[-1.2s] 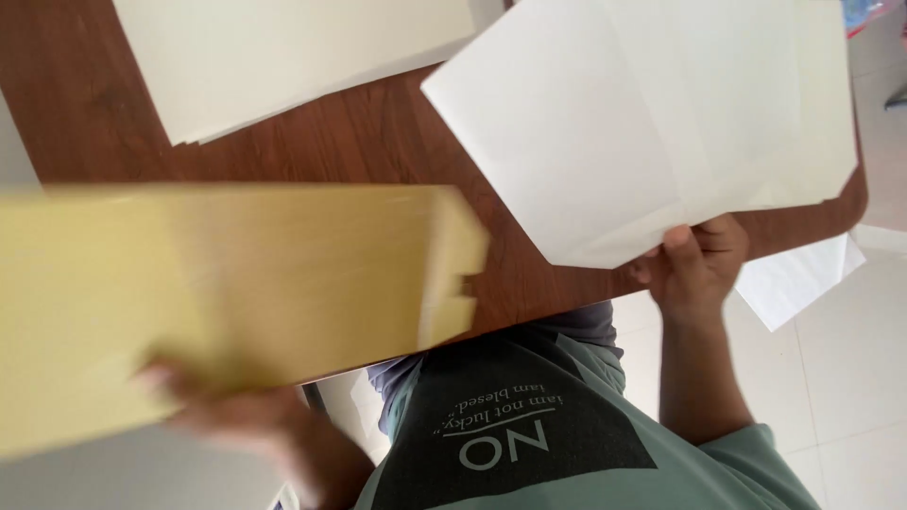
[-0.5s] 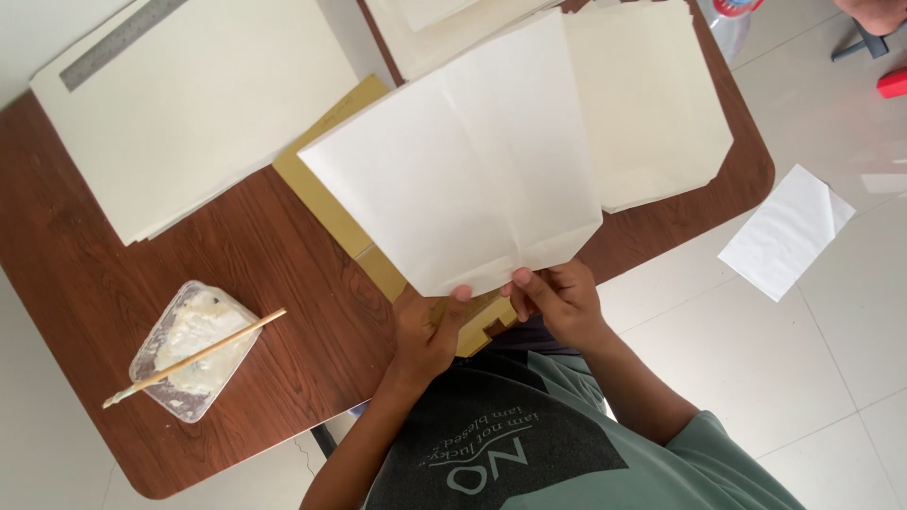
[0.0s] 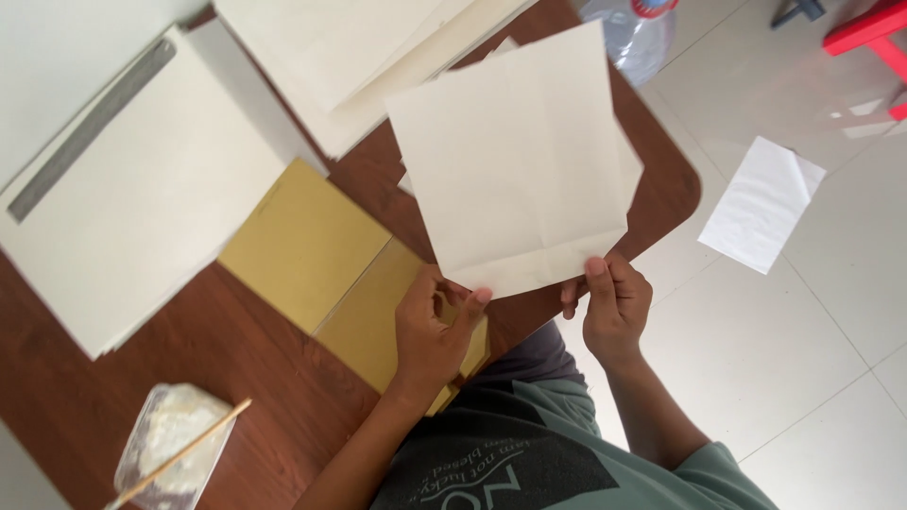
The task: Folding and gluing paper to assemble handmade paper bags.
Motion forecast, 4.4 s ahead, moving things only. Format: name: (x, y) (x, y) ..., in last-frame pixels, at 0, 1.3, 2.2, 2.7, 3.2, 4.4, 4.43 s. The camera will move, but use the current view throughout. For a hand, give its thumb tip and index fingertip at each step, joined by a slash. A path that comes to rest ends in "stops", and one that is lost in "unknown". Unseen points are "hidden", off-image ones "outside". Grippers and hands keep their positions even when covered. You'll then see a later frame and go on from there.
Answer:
yellow-brown cardboard template: (351, 288) (401, 251) (438, 249) (477, 250) (489, 252) (582, 132) (591, 137)
white folded paper bag: (510, 159) (542, 141) (542, 141) (542, 141) (542, 141) hidden hidden
large white paper sheet: (142, 191) (142, 191) (142, 191) (123, 208) (91, 193) (308, 446) (295, 437)
left hand: (479, 292)/(461, 301) (214, 493)/(215, 488) (164, 302)/(137, 267) (135, 294)/(132, 272) (64, 253)/(71, 226) (331, 507)/(339, 506) (329, 503)/(348, 498)
right hand: (598, 262)/(571, 285) (437, 416)/(407, 350) (425, 408)/(419, 344) (508, 336)/(479, 324) (512, 322)/(491, 319) (564, 387)/(606, 341) (580, 409)/(613, 366)

